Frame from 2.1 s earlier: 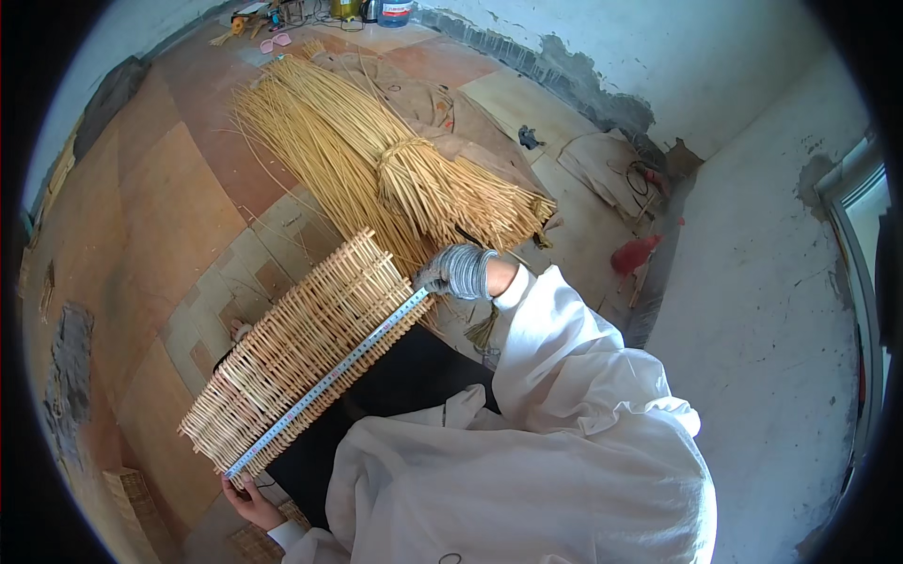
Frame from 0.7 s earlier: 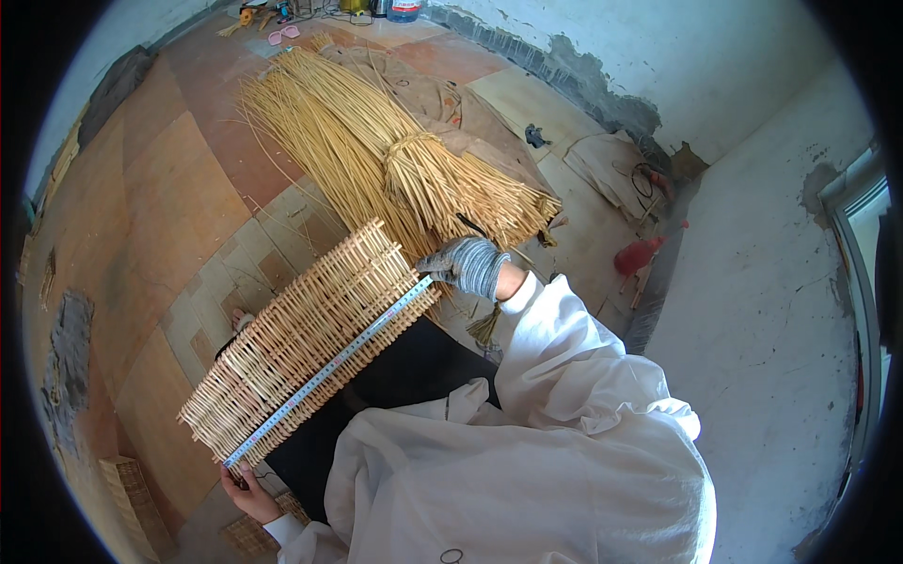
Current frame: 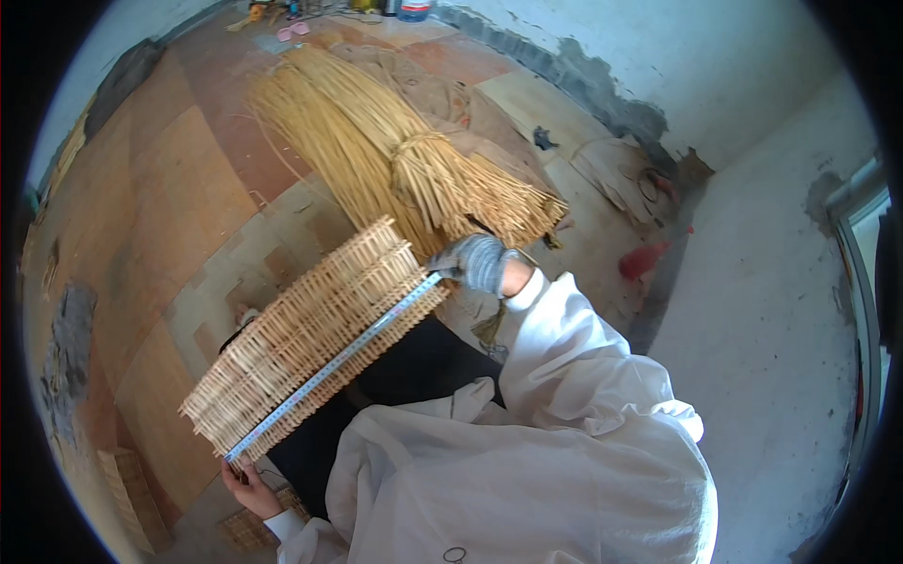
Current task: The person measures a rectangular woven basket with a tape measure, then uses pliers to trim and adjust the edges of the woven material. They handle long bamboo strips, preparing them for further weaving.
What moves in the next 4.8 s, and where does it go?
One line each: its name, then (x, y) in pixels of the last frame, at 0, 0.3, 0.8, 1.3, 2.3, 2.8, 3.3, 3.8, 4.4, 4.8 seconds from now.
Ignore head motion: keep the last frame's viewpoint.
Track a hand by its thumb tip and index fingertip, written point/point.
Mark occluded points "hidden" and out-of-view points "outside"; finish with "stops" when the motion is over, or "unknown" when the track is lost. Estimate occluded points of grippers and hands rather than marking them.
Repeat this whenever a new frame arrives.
tape measure: (334, 364) (314, 368) (306, 312) (304, 312) (283, 135) (298, 314) (306, 322) (299, 326) (303, 307) (306, 307)
left hand: (246, 459)/(227, 454) (221, 459)/(212, 453) (208, 408)/(199, 401) (204, 409)/(188, 409) (344, 391)/(325, 354) (212, 417)/(188, 425) (224, 400)/(208, 402) (234, 409)/(200, 418) (218, 408)/(196, 409) (218, 415)/(198, 415)
right hand: (443, 273)/(433, 271) (457, 274)/(457, 273) (425, 227)/(427, 225) (423, 229)/(424, 227) (436, 160)/(439, 170) (453, 234)/(451, 234) (447, 231)/(446, 232) (437, 230)/(429, 234) (424, 214)/(434, 214) (423, 218)/(426, 216)

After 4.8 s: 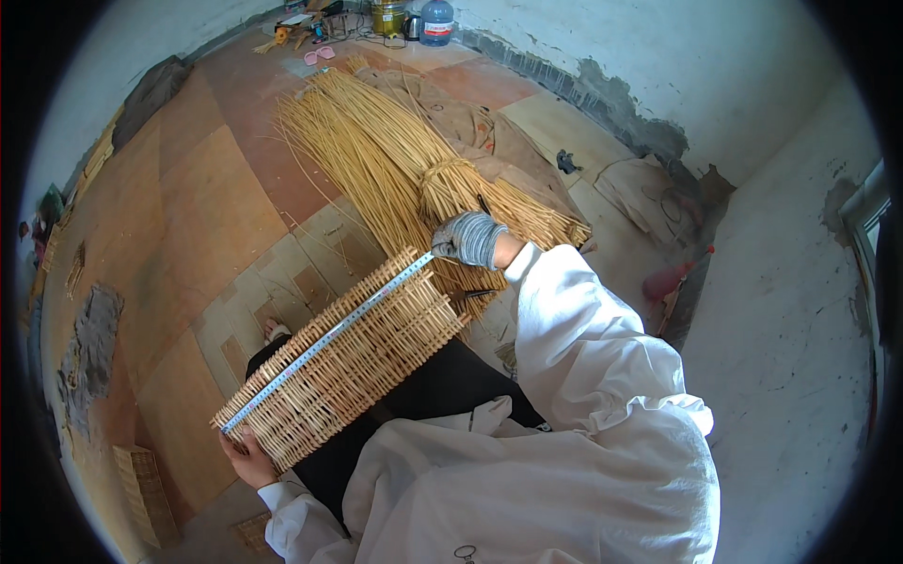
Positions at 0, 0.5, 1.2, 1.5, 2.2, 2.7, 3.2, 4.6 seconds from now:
right hand: (438, 252)/(441, 250) (436, 275)/(427, 267) (431, 283)/(414, 271) (443, 254)/(442, 255) (441, 253)/(444, 253) stops

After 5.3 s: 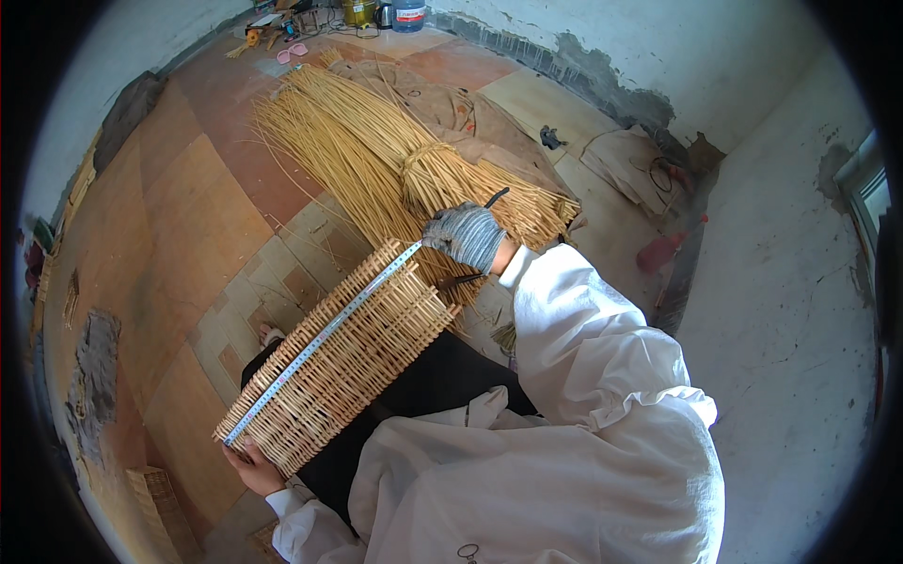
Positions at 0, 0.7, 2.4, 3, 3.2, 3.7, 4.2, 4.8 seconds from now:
rectangular woven wicker panel: (336, 360) (336, 360) (334, 362) (334, 362) (334, 362) (334, 360) (322, 373) (345, 375)
tape measure: (323, 334) (323, 334) (342, 377) (363, 379) (364, 376) (364, 379) (524, 256) (506, 326)
left hand: (244, 440)/(225, 441) (244, 440)/(226, 440) (220, 473)/(229, 471) (250, 483)/(260, 484) (251, 480)/(259, 476) (264, 474)/(257, 471) (326, 449)/(338, 444) (360, 419)/(375, 411)
right hand: (427, 242)/(432, 237) (428, 242)/(431, 238) (447, 284)/(446, 280) (459, 287)/(460, 281) (465, 287)/(470, 280) (464, 291)/(469, 285) (549, 321)/(556, 324) (511, 349)/(518, 350)

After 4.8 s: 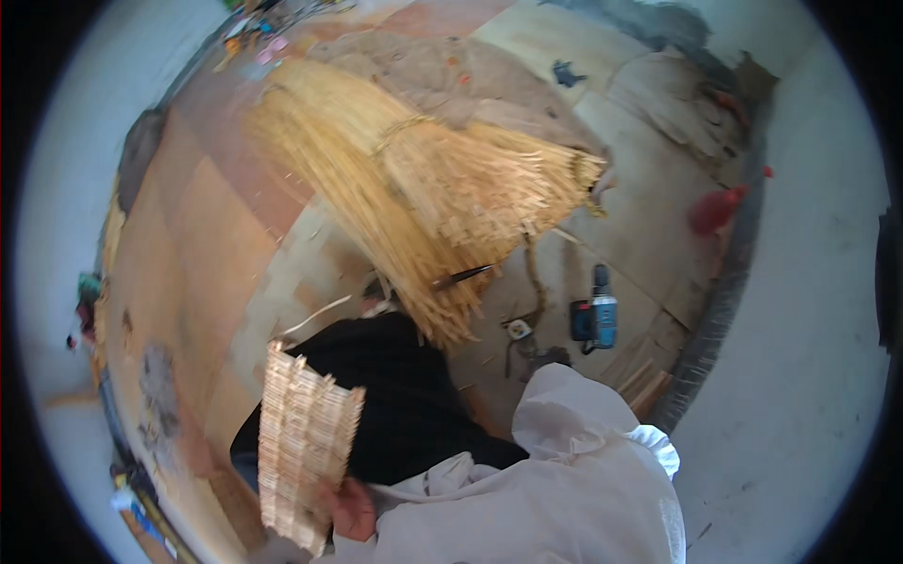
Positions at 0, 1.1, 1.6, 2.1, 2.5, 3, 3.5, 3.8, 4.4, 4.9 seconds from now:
rectangular woven wicker panel: (305, 444) (342, 394) (334, 415) (278, 456) (301, 433) (276, 417) (302, 423) (307, 426) (282, 451) (293, 435)
purple-handled cutting pliers: hidden (319, 330) (325, 353) (342, 288) (343, 292) (305, 301) (434, 336) (350, 406) (288, 445) (291, 434)
short wicker strip end: (316, 314) (227, 301) hidden hidden hidden hidden hidden hidden hidden hidden
long wicker strip end: hidden hidden hidden hidden (210, 451) (210, 451) (210, 451) (210, 451) (284, 544) (295, 533)
left hand: (323, 484)/(341, 471) (271, 324)/(284, 320) (278, 417)/(279, 413) (267, 470)/(250, 461) (340, 477)/(307, 466) (199, 465)/(206, 459) (268, 479)/(260, 470) (270, 479)/(260, 469) (256, 503)/(247, 495) (267, 485)/(263, 480)
right hand: (525, 355)/(535, 354) (351, 329)/(334, 292) (358, 327)/(336, 310) (360, 323)/(365, 299) (360, 323)/(373, 299) (326, 320)/(333, 310) (460, 365)/(450, 335) (370, 420)/(363, 398) (302, 457)/(306, 437) (307, 450)/(314, 435)

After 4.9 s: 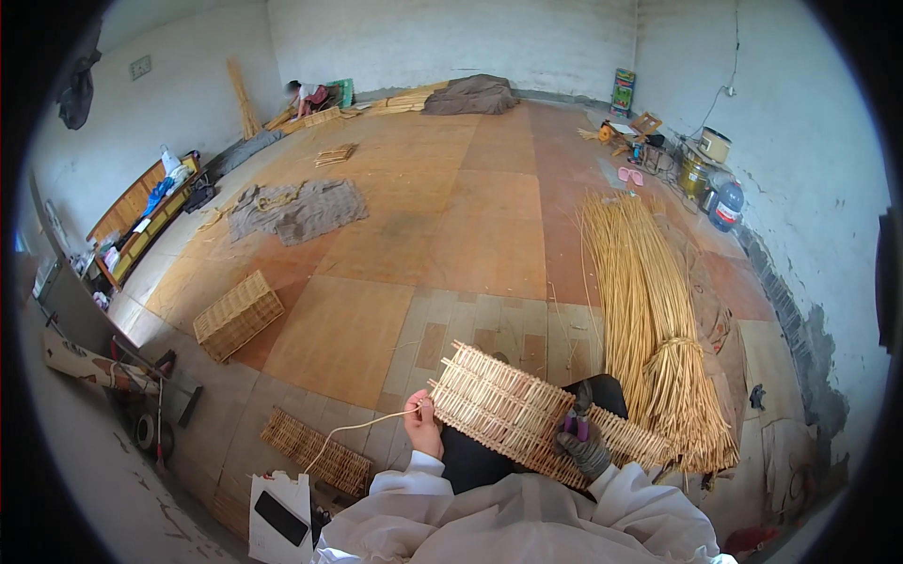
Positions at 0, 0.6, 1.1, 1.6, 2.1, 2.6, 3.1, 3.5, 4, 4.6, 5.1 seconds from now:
rectangular woven wicker panel: (529, 413) (528, 415) (528, 418) (528, 418) (528, 419) (522, 423) (535, 420) (535, 420) (535, 420) (567, 428) (510, 396)
purple-handled cutting pliers: (577, 417) (575, 421) (580, 417) (574, 417) (572, 418) (501, 428) (453, 425) (454, 421) (657, 371) (683, 450) (661, 423)
long wicker strip end: (339, 430) (345, 440) (346, 446) (347, 446) (348, 447) (344, 474) (343, 476) (342, 470) hidden hidden hidden
left hand: (426, 400)/(424, 392) (429, 402)/(434, 399) (429, 408)/(432, 402) (430, 408)/(432, 402) (431, 410)/(433, 404) (413, 424)/(414, 409) (400, 438)/(405, 436) (408, 431)/(411, 428) outside (540, 455)/(558, 466) (488, 431)/(491, 404)
right hand: (559, 433)/(561, 431) (559, 438)/(563, 430) (564, 435)/(564, 423) (560, 439)/(559, 423) (557, 439)/(561, 425) (524, 436)/(526, 406) (482, 432)/(472, 401) (477, 420)/(475, 410) (643, 391)/(646, 376) (655, 462)/(660, 453) (634, 450)/(634, 437)

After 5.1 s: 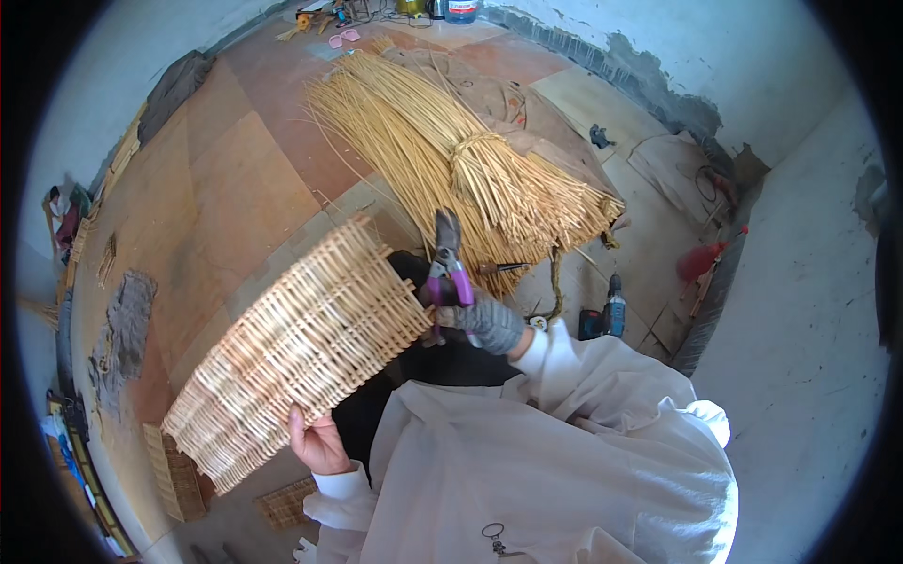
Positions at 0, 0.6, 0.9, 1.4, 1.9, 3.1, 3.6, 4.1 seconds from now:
rectangular woven wicker panel: (299, 352) (280, 370) (275, 377) (282, 370) (290, 367) (291, 381) (302, 378) (279, 371)
purple-handled cutting pliers: (447, 265) (422, 326) (415, 312) (399, 310) (414, 317) (401, 284) (395, 287) (444, 250)
left hand: (291, 414)/(276, 385) (281, 439)/(264, 413) (279, 432)/(265, 406) (280, 434)/(265, 405) (284, 432)/(271, 404) (286, 441)/(270, 411) (292, 445)/(278, 409) (296, 419)/(297, 388)
right hand: (434, 322)/(429, 302) (429, 356)/(425, 302) (420, 321)/(422, 297) (396, 344)/(394, 299) (411, 354)/(411, 304) (398, 302)/(413, 290) (395, 284)/(383, 276) (425, 284)/(423, 279)

